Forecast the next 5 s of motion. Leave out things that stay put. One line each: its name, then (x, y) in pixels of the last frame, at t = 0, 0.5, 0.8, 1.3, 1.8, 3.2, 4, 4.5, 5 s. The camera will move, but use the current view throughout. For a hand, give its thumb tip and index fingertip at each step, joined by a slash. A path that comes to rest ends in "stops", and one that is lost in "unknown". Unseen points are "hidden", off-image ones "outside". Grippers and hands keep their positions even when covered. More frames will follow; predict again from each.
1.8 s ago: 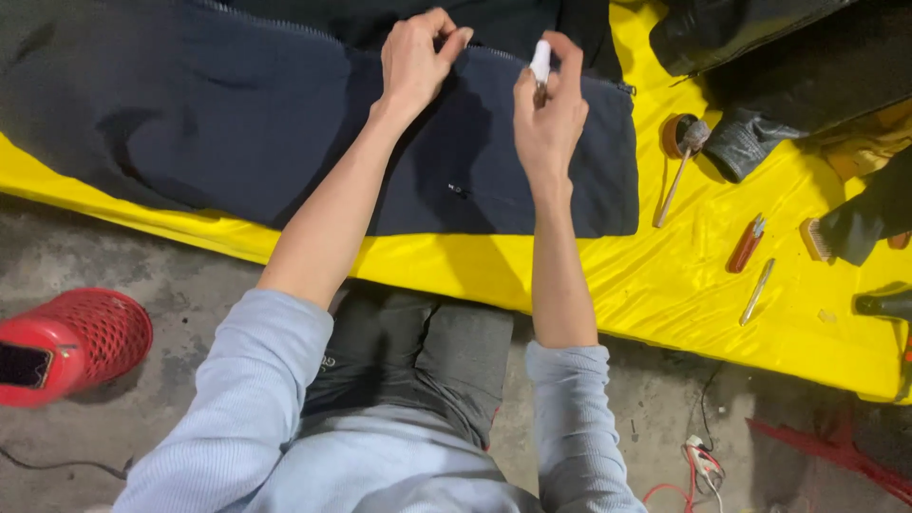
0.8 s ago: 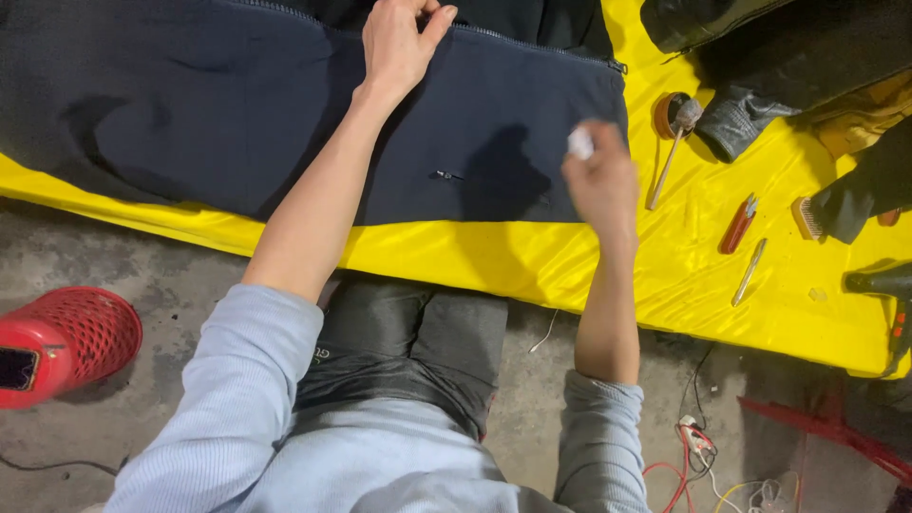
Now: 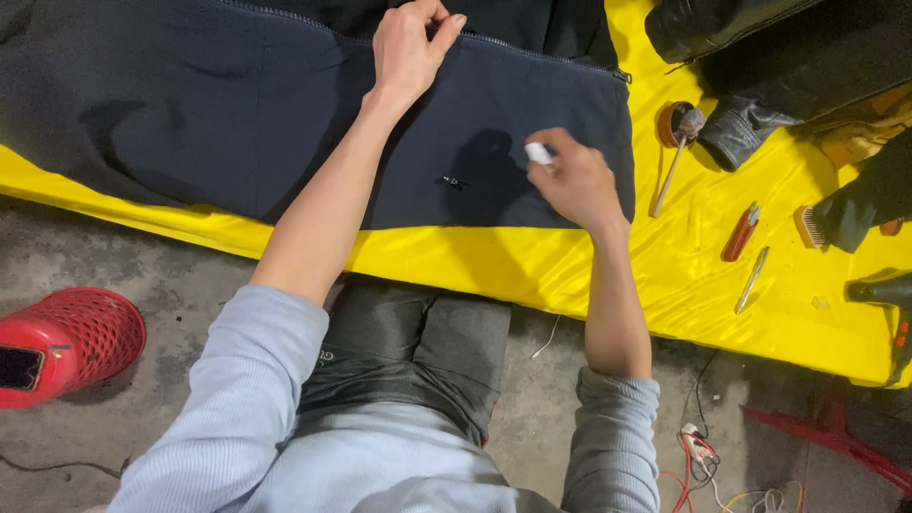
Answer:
small spray bottle with white top: (540, 155) (543, 96) (519, 89) (524, 170) (539, 33) (479, 102) (560, 66) (584, 170) (603, 66)
left hand: (459, 17)/(442, 37) (459, 16)/(443, 38) (463, 16)/(447, 35) (461, 17)/(446, 36) (461, 17)/(445, 34) (464, 18)/(446, 38) (476, 27)/(461, 35) stops
right hand: (531, 164)/(530, 142) (531, 108)/(542, 81) (511, 96)/(515, 77) (513, 182)/(514, 160) (524, 29)/(544, 2) (471, 116)/(468, 90) (544, 57)/(563, 34) (568, 167)/(581, 147) (588, 67)/(603, 47)

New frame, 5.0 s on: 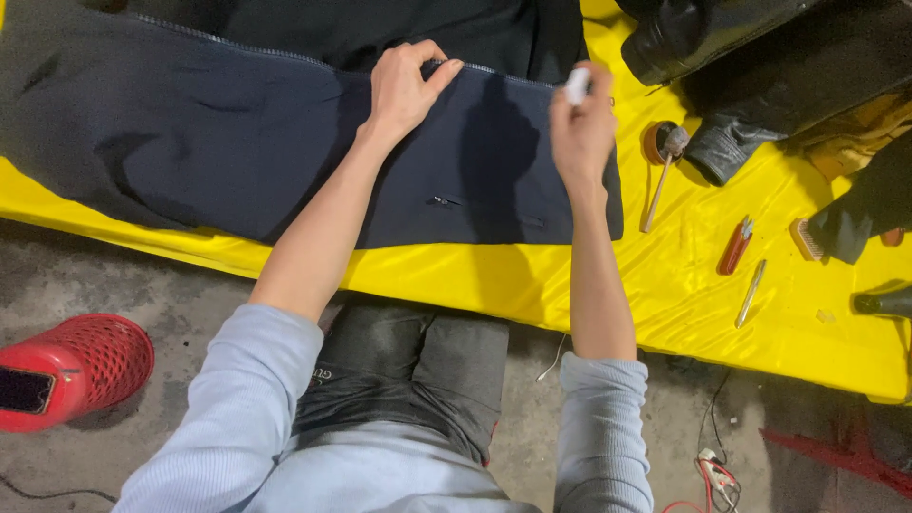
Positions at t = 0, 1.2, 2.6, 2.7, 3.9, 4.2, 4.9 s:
small spray bottle with white top: (576, 90) (477, 89) (713, 214) stops
wooden stick with cloth swab tip: (663, 175) (663, 175) (663, 175) (663, 175) (507, 112) (519, 111) (514, 128)
left hand: (460, 61)/(445, 67) (460, 61)/(444, 71) (449, 71)/(435, 77) (450, 69)/(436, 75) (445, 58)/(429, 85) (443, 57)/(426, 85) (440, 56)/(413, 85)
right hand: (565, 92)/(577, 74) (471, 92)/(479, 71) (693, 199)/(749, 208) (697, 195)/(761, 208) (524, 151)/(524, 136) (528, 159)/(525, 139) (532, 164)/(530, 156)

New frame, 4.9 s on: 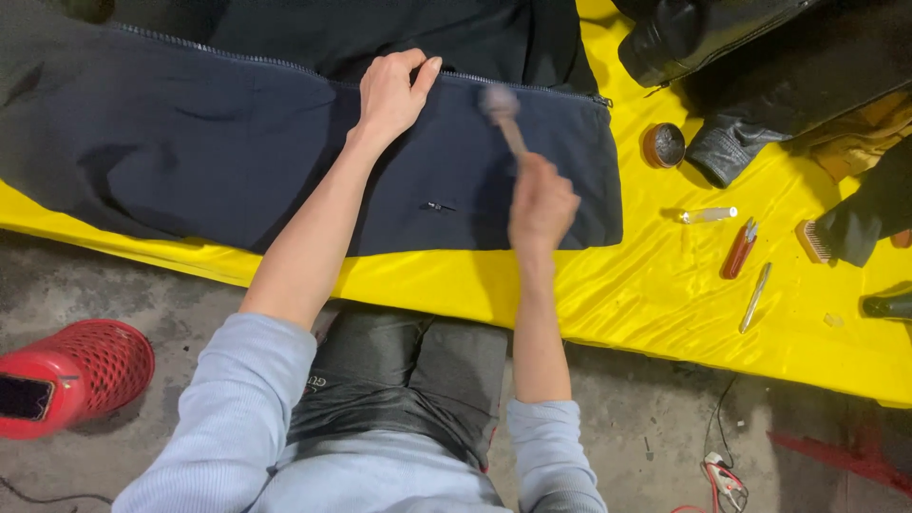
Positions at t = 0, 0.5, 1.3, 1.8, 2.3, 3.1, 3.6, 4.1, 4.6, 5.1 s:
wooden stick with cloth swab tip: (510, 130) (517, 131) (465, 145) (451, 166) (455, 171) (540, 200) (548, 224) (548, 240) (563, 230) (564, 190)
left hand: (434, 57)/(407, 87) (436, 57)/(414, 88) (434, 58)/(408, 86) (437, 59)/(416, 88) (437, 56)/(420, 85) (437, 57)/(428, 77) unknown
right hand: (528, 166)/(527, 158) (531, 172)/(529, 158) (487, 182)/(484, 170) (475, 201)/(471, 191) (482, 206)/(478, 197) (541, 249)/(543, 233) (542, 269)/(548, 258) (536, 281)/(542, 264) (542, 266)/(553, 249) (557, 222)/(562, 206)

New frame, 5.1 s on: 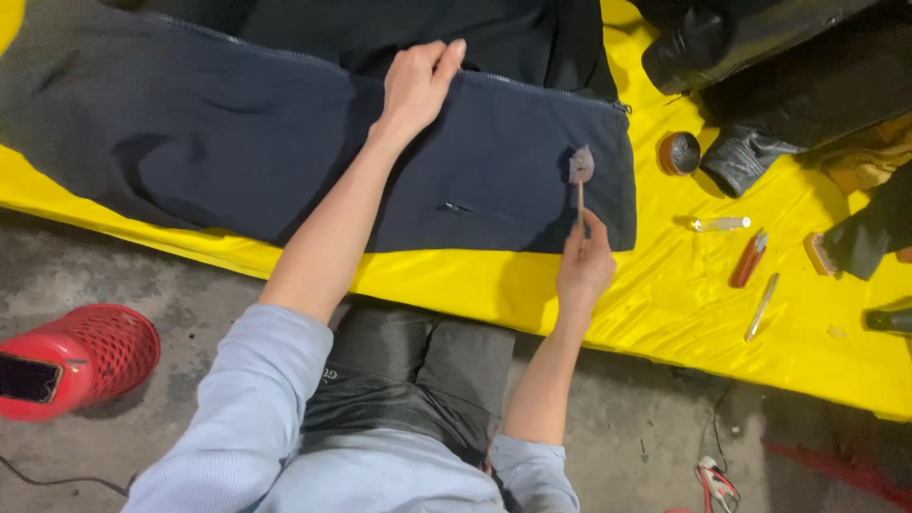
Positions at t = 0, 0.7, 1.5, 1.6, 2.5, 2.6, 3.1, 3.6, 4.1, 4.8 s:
wooden stick with cloth swab tip: (580, 194) (464, 135) (597, 167) (556, 161) (584, 199) (532, 190) (544, 211) (565, 231) (561, 246) (447, 182)
left hand: (460, 47)/(440, 83) (445, 31)/(452, 77) (471, 68)/(454, 78) (473, 75)/(456, 77) (472, 67)/(458, 76) stops
right hand: (572, 225)/(577, 210) (486, 178)/(482, 155) (586, 194)/(592, 185) (553, 204)/(553, 187) (570, 233)/(574, 220) (532, 236)/(533, 216) (537, 255)/(541, 232) (549, 265)/(558, 242) (545, 283)/(555, 259) (463, 230)/(464, 199)

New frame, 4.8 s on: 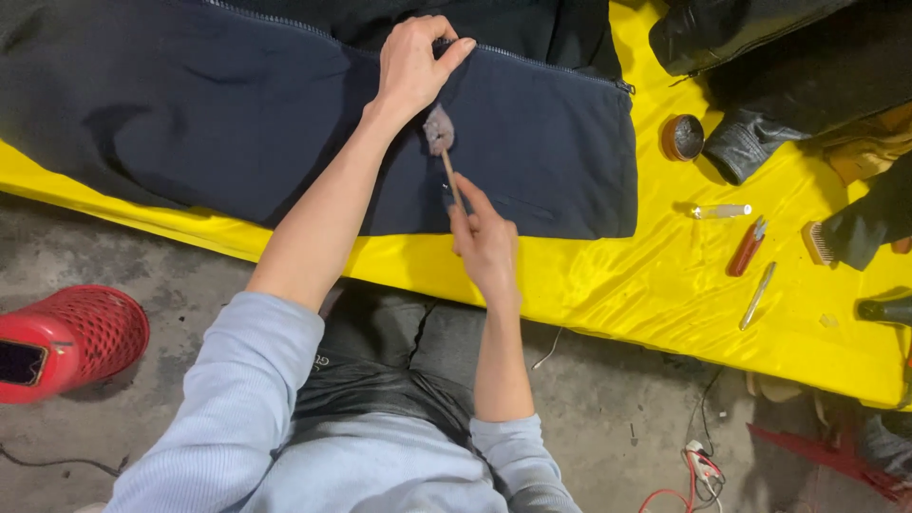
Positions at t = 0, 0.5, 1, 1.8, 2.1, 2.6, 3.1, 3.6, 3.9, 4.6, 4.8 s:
wooden stick with cloth swab tip: (446, 161) (457, 132) (467, 98) (614, 126) (604, 128) (573, 134) (517, 130) (563, 123) (485, 108) (546, 130) (491, 161)
left hand: (470, 39)/(452, 49) (469, 37)/(451, 52) (457, 17)/(441, 58) (466, 46)/(451, 50) (466, 46)/(450, 54) (464, 46)/(449, 53) (466, 44)/(450, 51) (468, 37)/(454, 47) stops
right hand: (462, 212)/(464, 179) (472, 178)/(473, 147) (478, 144)/(481, 116) (612, 156)/(616, 144) (607, 158)/(611, 148) (578, 174)/(583, 157) (534, 169)/(534, 154) (557, 163)/(563, 145) (509, 156)/(510, 135) (557, 173)/(558, 159) (523, 183)/(518, 171)

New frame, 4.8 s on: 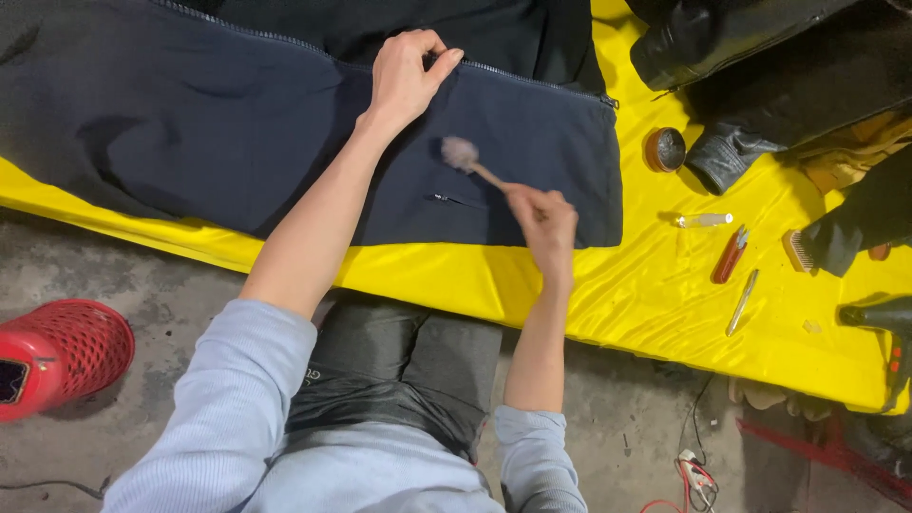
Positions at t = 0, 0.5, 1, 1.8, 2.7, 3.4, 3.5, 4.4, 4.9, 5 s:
wooden stick with cloth swab tip: (484, 172) (551, 162) (578, 193) (568, 187) (475, 141) (471, 144) (465, 151) (551, 162) (567, 201) (567, 205)
left hand: (459, 49)/(443, 65) (460, 51)/(445, 66) (460, 51)/(444, 66) (460, 52)/(445, 66) (456, 44)/(442, 70) (434, 17)/(448, 71) (435, 16)/(448, 72) (460, 64)/(447, 68) stops
right hand: (516, 194)/(511, 182) (558, 195)/(555, 193) (583, 226)/(578, 227) (576, 221)/(573, 221) (511, 159)/(509, 166) (504, 163)/(500, 164) (504, 165)/(500, 167) (560, 193)/(557, 195) (579, 230)/(575, 229) (583, 233)/(578, 234)

